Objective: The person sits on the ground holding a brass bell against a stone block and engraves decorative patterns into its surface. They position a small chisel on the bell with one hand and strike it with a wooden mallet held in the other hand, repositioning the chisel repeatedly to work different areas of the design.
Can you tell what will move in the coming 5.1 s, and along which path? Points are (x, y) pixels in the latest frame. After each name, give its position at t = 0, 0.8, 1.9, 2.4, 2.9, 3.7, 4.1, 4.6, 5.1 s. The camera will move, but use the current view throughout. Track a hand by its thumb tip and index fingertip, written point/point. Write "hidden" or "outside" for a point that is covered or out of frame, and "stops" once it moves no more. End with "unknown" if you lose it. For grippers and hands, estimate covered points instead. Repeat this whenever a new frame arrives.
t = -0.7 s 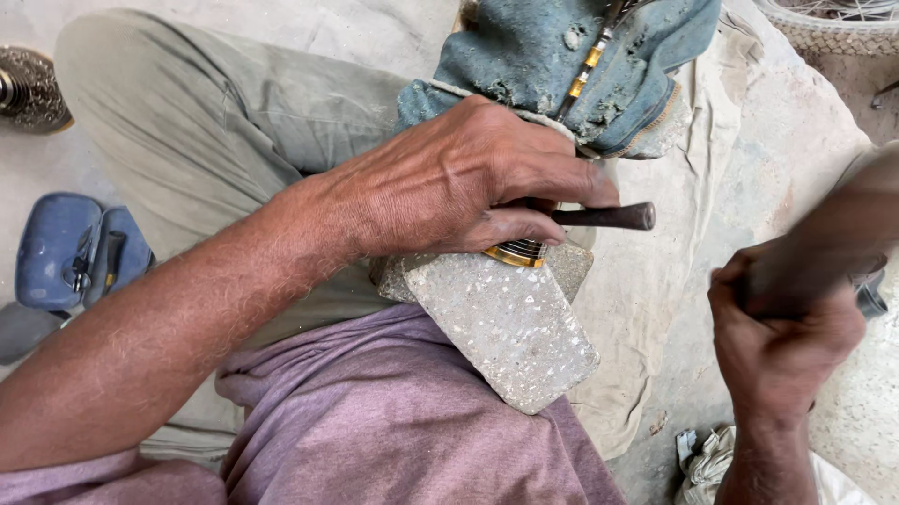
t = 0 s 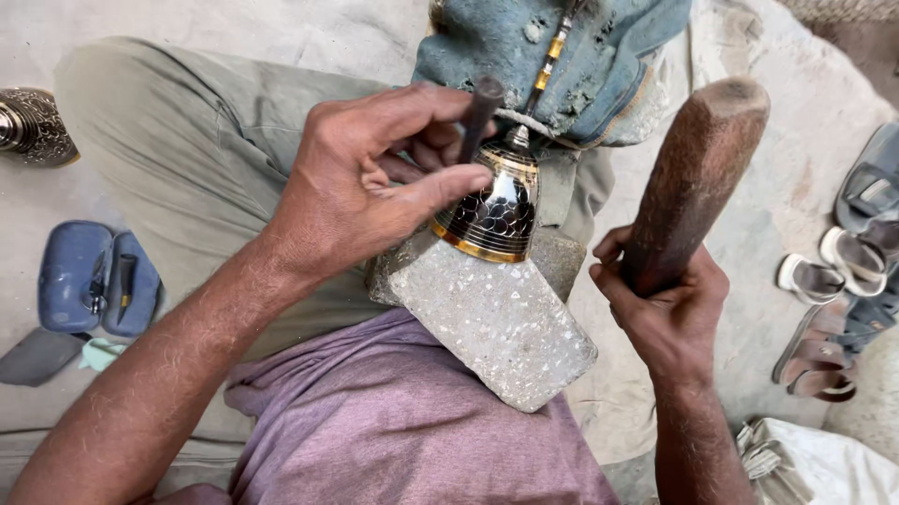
small dark metal chisel: (478, 121) (604, 235) (606, 237) (603, 267) (601, 291) (447, 154) (453, 160) (547, 109) (584, 122)
wooden stick mallet: (691, 189) (758, 329) (711, 290) (665, 333) (651, 353) (572, 382) (572, 382) (568, 328) (601, 264)
left hand: (492, 184)/(498, 113) (551, 250)/(618, 215) (556, 257)/(614, 221) (548, 253)/(574, 242) (647, 263)/(581, 267) (440, 185)/(458, 146) (462, 205)/(470, 152) (537, 176)/(554, 123) (556, 176)/(581, 106)
right hand: (602, 266)/(618, 247) (637, 311)/(665, 304) (609, 302)/(632, 299) (614, 320)/(632, 319) (616, 313)/(636, 318) (571, 270)/(562, 236) (586, 236)/(581, 239) (535, 327)/(565, 280) (572, 289)/(585, 258)

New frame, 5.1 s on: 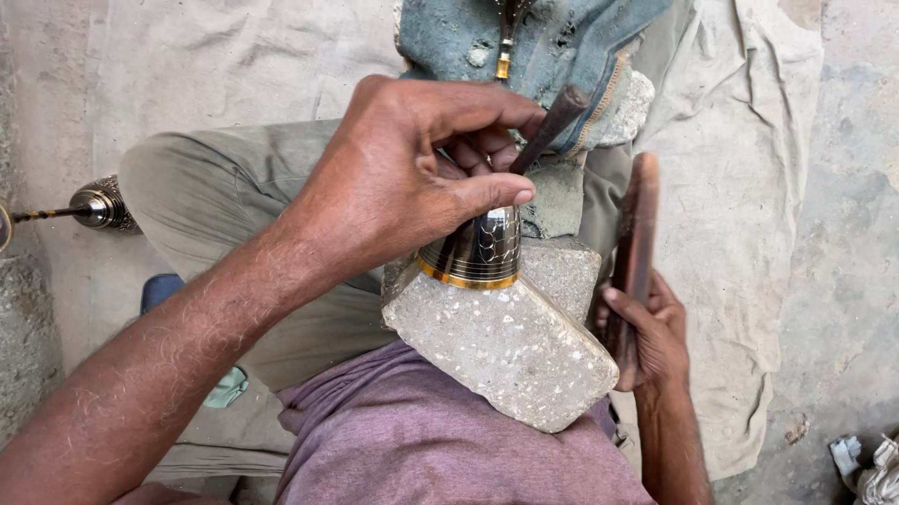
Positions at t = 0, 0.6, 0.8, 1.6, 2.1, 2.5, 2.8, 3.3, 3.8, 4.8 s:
small dark metal chisel: (545, 133) (591, 162) (593, 170) (579, 172) (520, 110) (453, 120) (453, 129) (569, 123) (593, 199) (556, 150)
wooden stick mallet: (632, 267) (766, 191) (784, 218) (784, 290) (866, 27) outside (703, 1) (805, 125) (751, 245) (823, 264)
left hand: (525, 194)/(538, 117) (550, 203)/(594, 136) (550, 210)/(607, 142) (543, 214)/(592, 162) (508, 176)/(513, 100) (478, 167)/(446, 120) (489, 168)/(451, 130) (551, 190)/(567, 108) (548, 237)/(593, 178) (530, 207)/(552, 132)
right hand: (611, 293)/(627, 257) (654, 282)/(691, 245) (666, 285)/(692, 263) (695, 280)/(734, 265) (803, 147)/(833, 79) (831, 77)/(843, 14) (844, 79)/(855, 19) (734, 235)/(771, 180) (694, 305)/(712, 296) (747, 274)/(828, 197)

